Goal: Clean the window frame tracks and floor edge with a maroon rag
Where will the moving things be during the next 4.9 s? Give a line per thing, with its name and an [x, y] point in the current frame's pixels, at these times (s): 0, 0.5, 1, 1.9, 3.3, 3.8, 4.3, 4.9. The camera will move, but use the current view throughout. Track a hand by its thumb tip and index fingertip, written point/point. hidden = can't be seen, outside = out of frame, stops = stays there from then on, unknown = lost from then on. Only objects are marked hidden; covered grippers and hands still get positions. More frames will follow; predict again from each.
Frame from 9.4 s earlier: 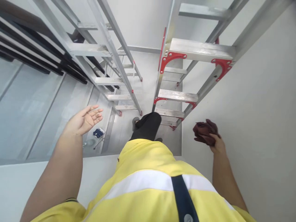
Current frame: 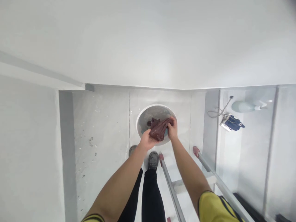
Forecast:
maroon rag: [160, 129] [157, 128] [159, 126] [156, 135] [165, 162] [176, 189] [185, 169] [197, 160]
left hand: [154, 129]/[157, 127] [163, 127]/[161, 129] [160, 127]/[161, 129] [164, 137]/[162, 139] [149, 164]/[149, 153] [180, 179]/[173, 169] [193, 186]/[189, 174] [200, 165]/[192, 160]
right hand: [169, 122]/[169, 118] [155, 116]/[155, 116] [157, 111]/[155, 115] [151, 124]/[151, 121] [192, 163]/[185, 154] unknown

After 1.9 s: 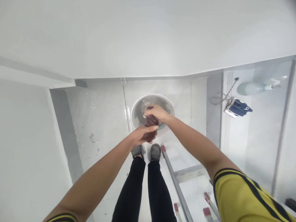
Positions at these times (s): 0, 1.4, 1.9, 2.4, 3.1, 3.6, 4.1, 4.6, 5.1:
maroon rag: [150, 126] [158, 153] [172, 181] [184, 160] [198, 150] [203, 145] [187, 126] [179, 120] [151, 141]
left hand: [158, 128]/[157, 130] [141, 157]/[142, 145] [175, 170]/[169, 160] [191, 177]/[188, 165] [200, 155]/[192, 150] [190, 145]/[187, 142] [175, 141]/[178, 137] [163, 141]/[166, 140] [146, 147]/[144, 142]
right hand: [144, 115]/[145, 112] [189, 153]/[181, 144] unknown

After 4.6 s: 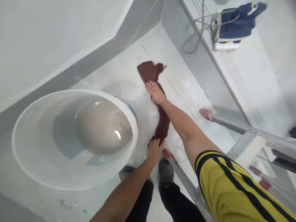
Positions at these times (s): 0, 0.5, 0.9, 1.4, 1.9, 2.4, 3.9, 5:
maroon rag: [161, 106] [143, 157] [140, 164] [118, 206] [161, 163] [136, 172] [113, 196] [87, 163]
left hand: [158, 147]/[162, 142] [140, 171]/[136, 163] [143, 194]/[145, 181] outside/[134, 218] [168, 191]/[171, 183] [161, 210]/[161, 198] [131, 202]/[128, 186] [111, 185]/[111, 166]
right hand: [151, 93]/[146, 87] [142, 151]/[134, 145] [121, 155]/[118, 145] [104, 198]/[96, 195] [150, 140]/[151, 130] [126, 174]/[119, 166] [86, 159]/[89, 148] [49, 100]/[47, 88]

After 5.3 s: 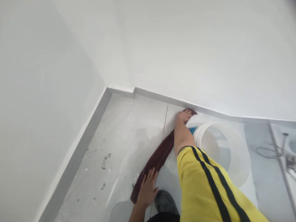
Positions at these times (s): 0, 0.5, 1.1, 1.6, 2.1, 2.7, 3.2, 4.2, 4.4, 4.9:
maroon rag: [161, 154] [137, 158] [125, 169] [132, 146] [132, 146] [129, 149] [127, 163] [119, 204] outside outside
left hand: [156, 192]/[157, 173] [131, 209]/[134, 191] [130, 194]/[131, 177] [133, 170]/[134, 154] [132, 170]/[135, 153] [132, 170]/[135, 153] [133, 181]/[136, 163] [138, 221]/[136, 205] outside outside
right hand: [186, 114]/[189, 110] [127, 119]/[122, 112] [137, 116]/[138, 108] [141, 100]/[139, 98] [140, 98]/[141, 92] [123, 109]/[124, 100] [112, 124]/[106, 117] [98, 160]/[93, 149] [81, 196]/[79, 179] outside

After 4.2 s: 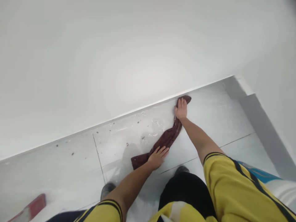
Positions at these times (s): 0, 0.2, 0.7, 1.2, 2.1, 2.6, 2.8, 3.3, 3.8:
maroon rag: [165, 139] [148, 143] [85, 164] [65, 176] [108, 152] [72, 181] [75, 181] [69, 181] [73, 176]
left hand: [165, 160]/[169, 152] [142, 165]/[148, 158] [78, 185]/[86, 175] [61, 192]/[62, 184] [106, 163]/[107, 154] [74, 201]/[65, 198] [70, 193]/[59, 206] [22, 211]/[8, 215] outside
right hand: [176, 107]/[180, 99] [157, 113]/[163, 105] [87, 153]/[88, 139] [91, 158]/[86, 154] [133, 122]/[138, 114] [73, 150]/[79, 139] [74, 150]/[81, 138] [51, 165]/[57, 151] [56, 164]/[55, 152]

